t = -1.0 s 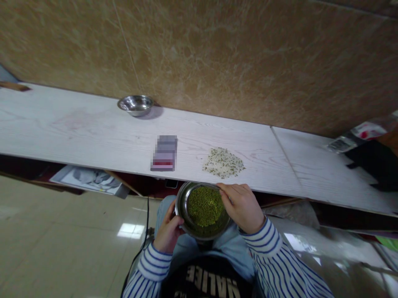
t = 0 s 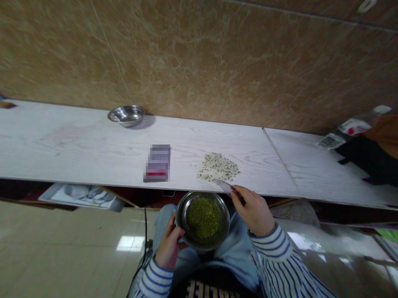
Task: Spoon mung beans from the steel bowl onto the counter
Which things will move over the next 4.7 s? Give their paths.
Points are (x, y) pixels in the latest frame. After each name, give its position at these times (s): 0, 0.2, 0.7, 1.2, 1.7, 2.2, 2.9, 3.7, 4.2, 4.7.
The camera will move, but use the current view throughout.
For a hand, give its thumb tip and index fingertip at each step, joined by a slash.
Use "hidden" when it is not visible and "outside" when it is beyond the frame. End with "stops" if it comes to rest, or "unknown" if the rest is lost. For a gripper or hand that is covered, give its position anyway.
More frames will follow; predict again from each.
steel bowl of mung beans: (203, 220) (200, 218) (196, 216) (201, 216) (207, 216) (209, 216) (207, 216) (210, 217) stops
small flat scraper blade: (224, 185) (219, 183) (194, 170) (212, 166) (217, 161) (228, 153) (216, 154) (212, 166) (221, 173) (222, 180)
left hand: (184, 230)/(179, 211) (182, 226)/(177, 209) (180, 223)/(175, 206) (184, 222)/(180, 206) (190, 220)/(185, 205) (191, 220)/(186, 205) (190, 220)/(185, 204) (192, 224)/(186, 206) stops
right hand: (235, 193)/(230, 188) (227, 189)/(224, 184) (196, 176)/(197, 173) (213, 168)/(215, 167) (221, 166)/(221, 163) (235, 156)/(234, 155) (223, 154)/(222, 154) (220, 167)/(218, 165) (229, 174)/(227, 172) (230, 181)/(226, 179)

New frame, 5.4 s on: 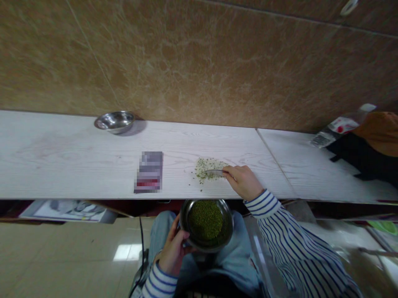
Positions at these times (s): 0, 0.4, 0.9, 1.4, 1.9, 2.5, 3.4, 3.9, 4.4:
small flat scraper blade: (215, 173) (209, 181) (210, 175) (212, 166) (209, 178) (222, 183) (223, 190) (217, 191) (217, 189)
right hand: (224, 174)/(221, 172) (216, 184)/(213, 180) (218, 177)/(215, 173) (219, 169)/(217, 167) (218, 181)/(215, 178) (232, 187)/(229, 185) (233, 195)/(230, 192) (229, 195)/(225, 192) (227, 194)/(224, 191)

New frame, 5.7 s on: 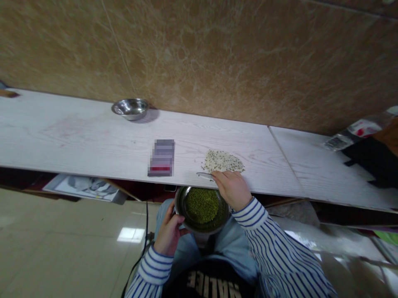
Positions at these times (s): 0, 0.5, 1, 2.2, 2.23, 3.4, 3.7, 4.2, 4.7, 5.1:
steel bowl of mung beans: (202, 209) (208, 209) (212, 211) (200, 208) (199, 208) (214, 212) (216, 211) (217, 212) (216, 216) (218, 216)
small flat scraper blade: (206, 175) (209, 188) (219, 185) (196, 166) (196, 165) (226, 179) (223, 176) (225, 164) (238, 168) (247, 169)
left hand: (184, 217)/(179, 199) (190, 214)/(186, 195) (194, 216)/(189, 198) (185, 215)/(179, 198) (184, 215)/(179, 198) (196, 216)/(191, 199) (198, 214)/(192, 197) (200, 216)/(194, 197) (199, 223)/(192, 204) (200, 222)/(193, 203)
right hand: (215, 178)/(211, 175) (217, 189)/(214, 187) (230, 189)/(226, 186) (201, 172)/(200, 168) (200, 171)/(200, 168) (236, 183)/(232, 180) (233, 177)/(228, 175) (234, 165)/(230, 163) (248, 171)/(244, 168) (256, 174)/(252, 171)

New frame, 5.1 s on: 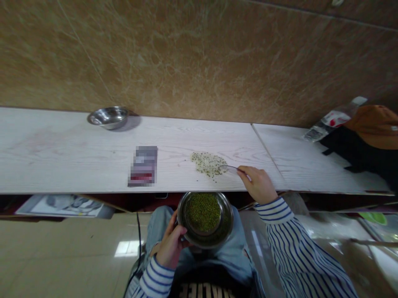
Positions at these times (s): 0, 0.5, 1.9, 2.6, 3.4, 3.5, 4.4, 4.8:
steel bowl of mung beans: (205, 219) (195, 216) (194, 213) (195, 213) (193, 212) (194, 212) (196, 211) (198, 211)
small flat scraper blade: (229, 169) (176, 152) (177, 158) (176, 158) (172, 163) (172, 165) (180, 180) (182, 181)
left hand: (186, 228)/(180, 209) (174, 226)/(170, 207) (172, 223)/(169, 203) (173, 223)/(170, 202) (172, 221)/(168, 200) (172, 221)/(168, 201) (176, 218)/(173, 198) (178, 219)/(175, 197)
right hand: (238, 172)/(235, 170) (184, 154)/(184, 152) (184, 157)/(182, 156) (182, 157)/(181, 156) (179, 163)/(178, 161) (180, 165)/(178, 163) (189, 178)/(186, 177) (190, 181)/(189, 179)

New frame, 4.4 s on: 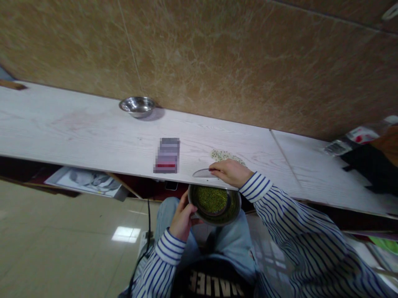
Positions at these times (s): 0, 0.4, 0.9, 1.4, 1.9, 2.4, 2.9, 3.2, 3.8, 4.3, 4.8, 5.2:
steel bowl of mung beans: (214, 204) (216, 205) (219, 208) (222, 211) (228, 211) (229, 211) (231, 212) stops
small flat scraper blade: (203, 173) (205, 174) (232, 185) (232, 173) (234, 165) (253, 168) (253, 172) (254, 176) (253, 179) (250, 177) (250, 176) (253, 181)
left hand: (196, 208)/(191, 189) (198, 209)/(193, 189) (201, 211)/(196, 193) (204, 213)/(198, 196) (210, 210)/(203, 194) (212, 210)/(205, 195) (215, 212)/(207, 195) stops
right hand: (212, 172)/(208, 171) (213, 176)/(210, 174) (243, 188)/(238, 185) (241, 174)/(237, 173) (244, 166)/(240, 164) (263, 173)/(259, 171) (264, 178)/(260, 175) (265, 181)/(261, 179) (267, 185)/(261, 183) (262, 182)/(257, 181) (262, 180)/(257, 177) (266, 185)/(260, 183)

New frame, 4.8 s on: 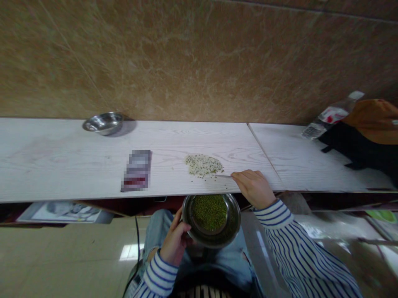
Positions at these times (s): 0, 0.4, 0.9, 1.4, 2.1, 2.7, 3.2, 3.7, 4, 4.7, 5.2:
small flat scraper blade: (224, 176) (227, 182) (224, 182) (225, 176) (218, 179) (209, 181) (201, 185) (228, 178) (224, 181) (204, 182) (203, 188)
right hand: (236, 179)/(231, 177) (240, 184)/(234, 182) (235, 184)/(231, 182) (236, 179)/(232, 177) (229, 182)/(226, 180) (220, 183)/(216, 181) (213, 185)/(207, 183) (239, 183)/(235, 180) (234, 189)/(231, 184) (215, 189)/(212, 185) (213, 193)/(209, 189)

